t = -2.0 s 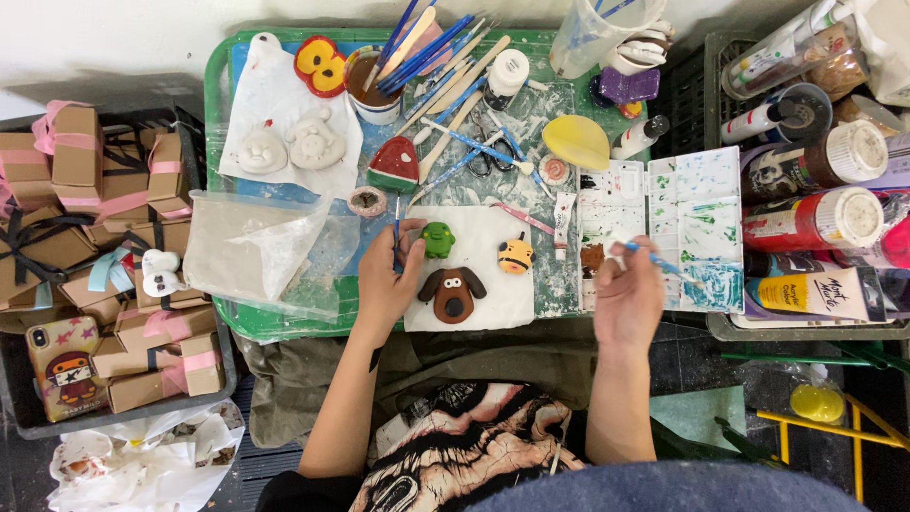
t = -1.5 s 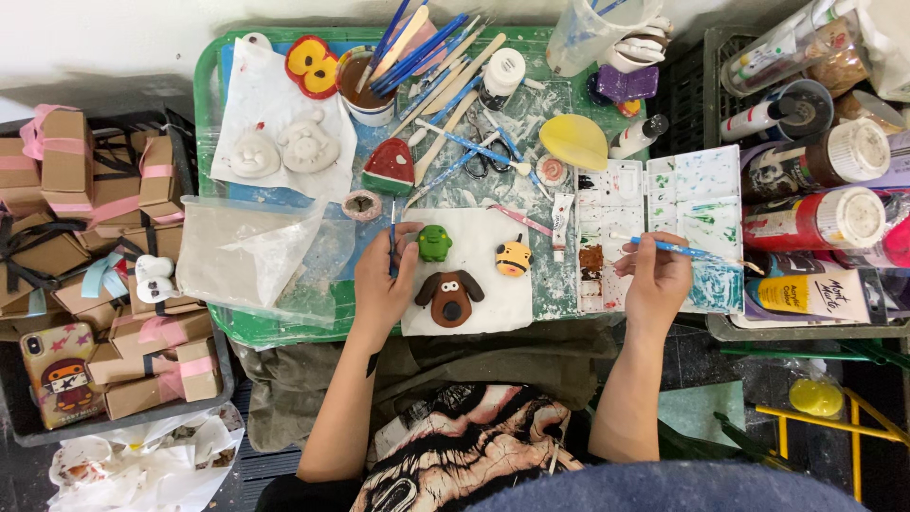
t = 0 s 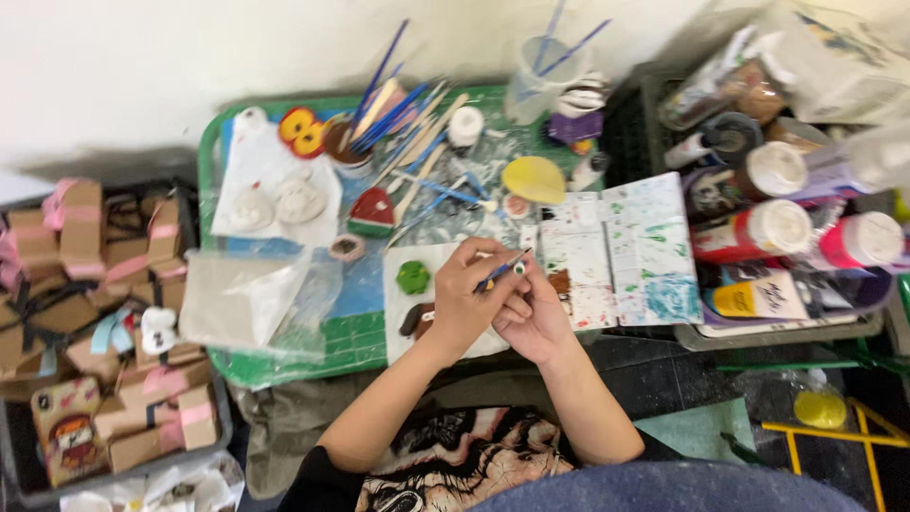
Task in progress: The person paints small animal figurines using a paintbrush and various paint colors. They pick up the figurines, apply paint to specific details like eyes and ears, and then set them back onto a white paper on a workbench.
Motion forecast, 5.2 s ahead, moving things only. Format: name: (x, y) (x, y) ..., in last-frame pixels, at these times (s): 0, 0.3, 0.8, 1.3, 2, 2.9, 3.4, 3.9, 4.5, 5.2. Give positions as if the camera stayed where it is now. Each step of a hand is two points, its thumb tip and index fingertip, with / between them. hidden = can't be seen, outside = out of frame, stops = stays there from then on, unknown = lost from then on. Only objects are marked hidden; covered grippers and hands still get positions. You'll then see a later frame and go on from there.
thin blue paintbrush: (493, 276) (569, 189) (627, 125) (640, 122) (599, 162) (297, 373) (308, 391) (309, 395) (296, 350) (291, 338)
blue sculpting tool with white tips: (519, 269) (704, 153) (804, 55) (802, 56) (763, 120) (252, 374) (254, 384) (247, 388) (257, 348) (249, 337)
white tissue sheet: hidden hidden (798, 45) (810, 29) (840, 103) (318, 307) (301, 330) (302, 336) (278, 364) (289, 341)
left hand: (519, 272)/(518, 253) (614, 191)/(600, 171) (669, 137)/(655, 121) (680, 138)/(666, 125) (646, 171)/(632, 158) (317, 351)/(308, 333) (318, 374)/(305, 364) (313, 379)/(302, 367) (308, 339)/(302, 327) (305, 318)/(296, 308)
right hand: (533, 252)/(517, 268) (704, 224)/(698, 211) (808, 69)/(812, 66) (820, 36)/(832, 34) outside (372, 291)/(338, 290) (348, 329)/(332, 324) (345, 309)/(330, 309) (350, 349)/(351, 323) (378, 234)/(372, 214)

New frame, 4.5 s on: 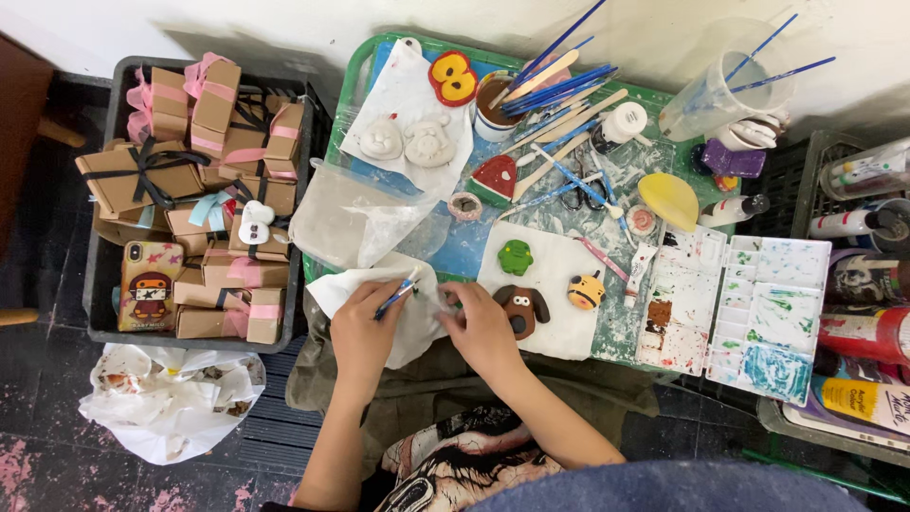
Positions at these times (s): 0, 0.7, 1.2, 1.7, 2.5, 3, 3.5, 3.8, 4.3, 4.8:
green frog figurine: (515, 256) (515, 256) (515, 256) (515, 256) (515, 256) (515, 256) (515, 256) (520, 270) (513, 262) (523, 285)
thin blue paintbrush: (390, 302) (392, 289) (389, 287) (379, 294) (387, 301) (487, 286) (523, 307) (629, 336) (635, 325) (615, 333)
blue sculpting tool with white tips: (400, 290) (403, 276) (400, 273) (391, 277) (405, 283) (565, 254) (578, 218) stops
white tissue sheet: (391, 310) (414, 291) stops
watermelon slice figurine: (492, 179) (494, 177) (507, 163) (443, 251) (452, 259) (463, 263) stops
left hand: (404, 295)/(401, 281) (411, 274)/(404, 261) (408, 270)/(402, 260) (400, 275)/(392, 263) (412, 287)/(408, 275) (511, 285)/(505, 256) (515, 310)/(500, 252) (524, 294)/(535, 250) (529, 282)/(524, 232) (538, 298)/(535, 257)
right hand: (436, 317)/(444, 292) (499, 215)/(502, 194) (501, 205)/(513, 196) (460, 283)/(460, 271) (470, 290)/(470, 272) (555, 280)/(561, 269) (538, 299)/(534, 286) (611, 312)/(598, 301) (616, 307)/(618, 304) (579, 302)/(590, 302)

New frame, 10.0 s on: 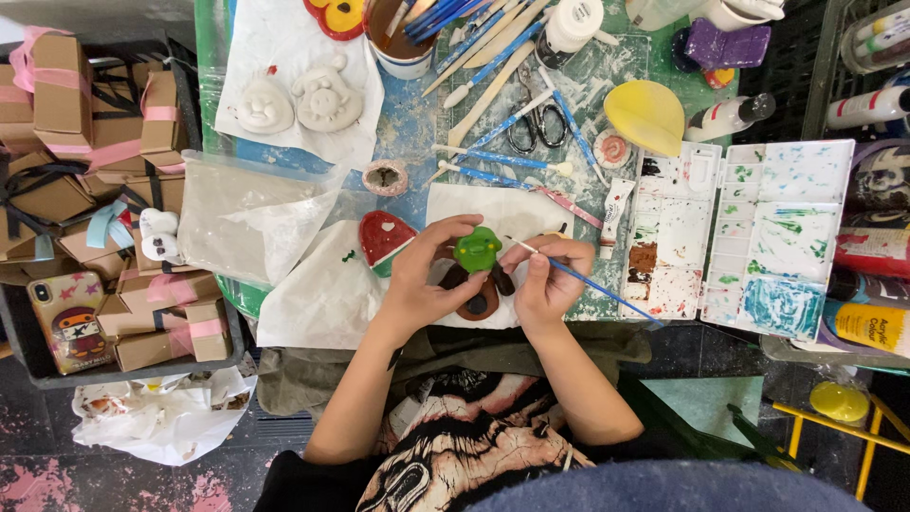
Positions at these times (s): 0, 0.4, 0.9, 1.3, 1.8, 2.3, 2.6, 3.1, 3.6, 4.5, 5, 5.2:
green frog figurine: (476, 249) (479, 238) (494, 238) (495, 243) stops
thin blue paintbrush: (586, 282) (580, 284) (585, 277) (596, 277) (581, 300) (580, 300) (584, 299) (584, 297) (580, 298) (593, 293) stops
left hand: (482, 274)/(467, 227) (491, 262)/(472, 211) (487, 265)/(485, 211) (493, 272)/(488, 217) (493, 272)/(488, 216) (494, 273)/(488, 219) (494, 273)/(488, 219) (493, 272)/(487, 218) (493, 272)/(487, 219) (495, 275)/(492, 224) stops
right hand: (537, 256)/(547, 250) (529, 255)/(538, 249) (540, 255)/(550, 248) (539, 260)/(545, 252) (519, 268)/(528, 264) (517, 267)/(524, 262) (522, 268)/(529, 261) (521, 267)/(528, 263) (517, 268)/(522, 263) (536, 262)/(544, 254) stops

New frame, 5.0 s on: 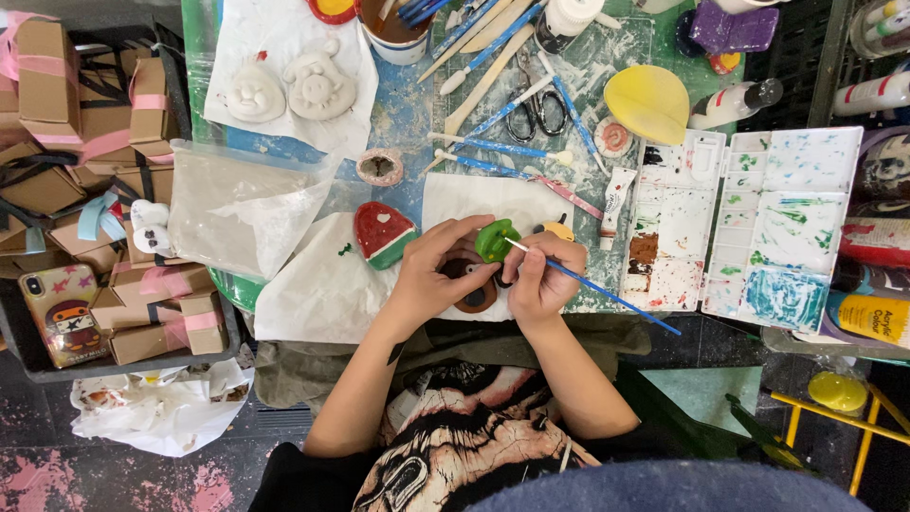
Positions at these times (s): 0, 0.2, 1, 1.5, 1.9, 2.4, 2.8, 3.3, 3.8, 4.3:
green frog figurine: (496, 240) (496, 241) (498, 241) (497, 241) (497, 241) (496, 241) (496, 240) (497, 243) (470, 246) (466, 238)
thin blue paintbrush: (593, 286) (593, 285) (593, 285) (593, 285) (595, 283) (596, 284) (597, 279) (610, 270) (602, 249) (592, 275)
left hand: (494, 269)/(491, 216) (493, 269)/(491, 217) (493, 268)/(492, 216) (493, 269)/(492, 217) (493, 268)/(492, 216) (493, 268)/(492, 216) (492, 268)/(491, 216) (494, 270)/(490, 217) (449, 231)/(486, 223) (458, 250)/(483, 208)
right hand: (534, 255)/(541, 248) (535, 254)/(541, 247) (534, 256)/(538, 248) (534, 255)/(539, 246) (536, 254)/(541, 245) (539, 255)/(542, 247) (539, 253)/(541, 245) (559, 249)/(558, 243) (558, 240)/(547, 236) (537, 261)/(526, 250)

